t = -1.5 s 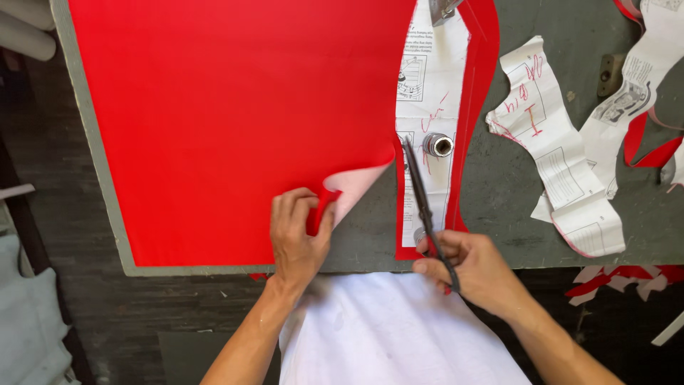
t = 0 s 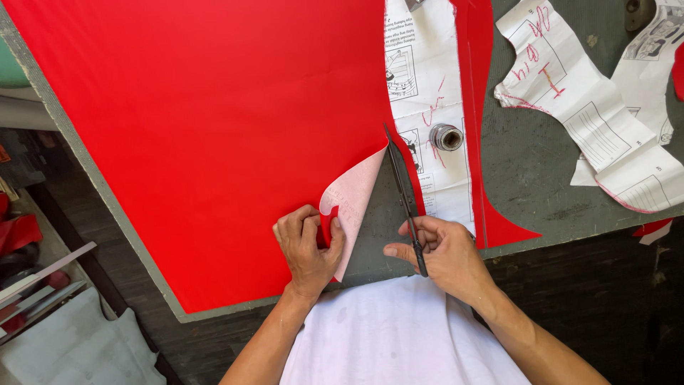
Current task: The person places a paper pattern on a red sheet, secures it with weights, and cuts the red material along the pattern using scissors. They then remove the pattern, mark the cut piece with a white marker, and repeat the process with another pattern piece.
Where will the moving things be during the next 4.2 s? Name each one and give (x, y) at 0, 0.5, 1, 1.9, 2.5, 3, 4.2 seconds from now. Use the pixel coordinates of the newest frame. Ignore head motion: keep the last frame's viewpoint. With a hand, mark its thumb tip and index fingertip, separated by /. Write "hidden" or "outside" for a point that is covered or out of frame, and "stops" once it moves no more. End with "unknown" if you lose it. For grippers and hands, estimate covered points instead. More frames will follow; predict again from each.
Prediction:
black and red scissors: (407, 203) (402, 191) (393, 168) (374, 119) (367, 80) (365, 47) (367, 22)
large red sheet: (224, 134) (217, 126) (212, 114) (202, 91) (193, 86) (190, 80) (180, 82)
right hand: (387, 253)/(404, 244) (379, 238)/(396, 230) (368, 214)/(385, 205) (346, 166)/(358, 165) (337, 129)/(347, 129) (331, 97)/(344, 105) (329, 89)/(346, 96)

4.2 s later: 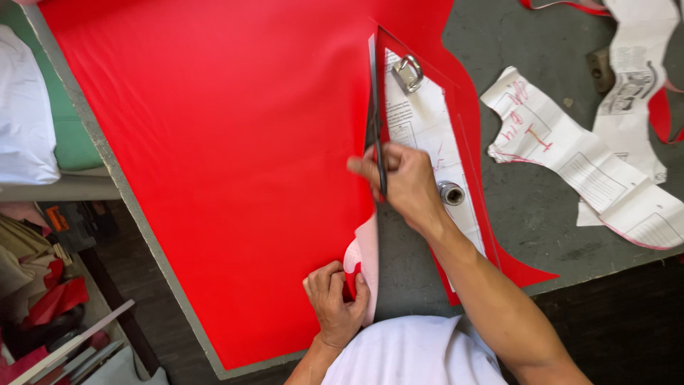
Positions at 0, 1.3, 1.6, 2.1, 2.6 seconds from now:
black and red scissors: (377, 120) (678, 168) outside stops
large red sheet: (230, 171) (302, 196) stops
narrow metal socket weight: (451, 194) (451, 194) (451, 194) (535, 175) (603, 184)
wide metal socket weight: hidden (543, 249) (587, 216) (595, 199) (605, 199)
left hand: (359, 276)/(348, 277) (552, 268)/(559, 239) (613, 237)/(604, 199) (557, 187)/(556, 162) (482, 98)/(435, 65)
right hand: (351, 170)/(364, 172) (667, 201)/outside (630, 245)/(631, 198) (599, 218)/(602, 190) outside

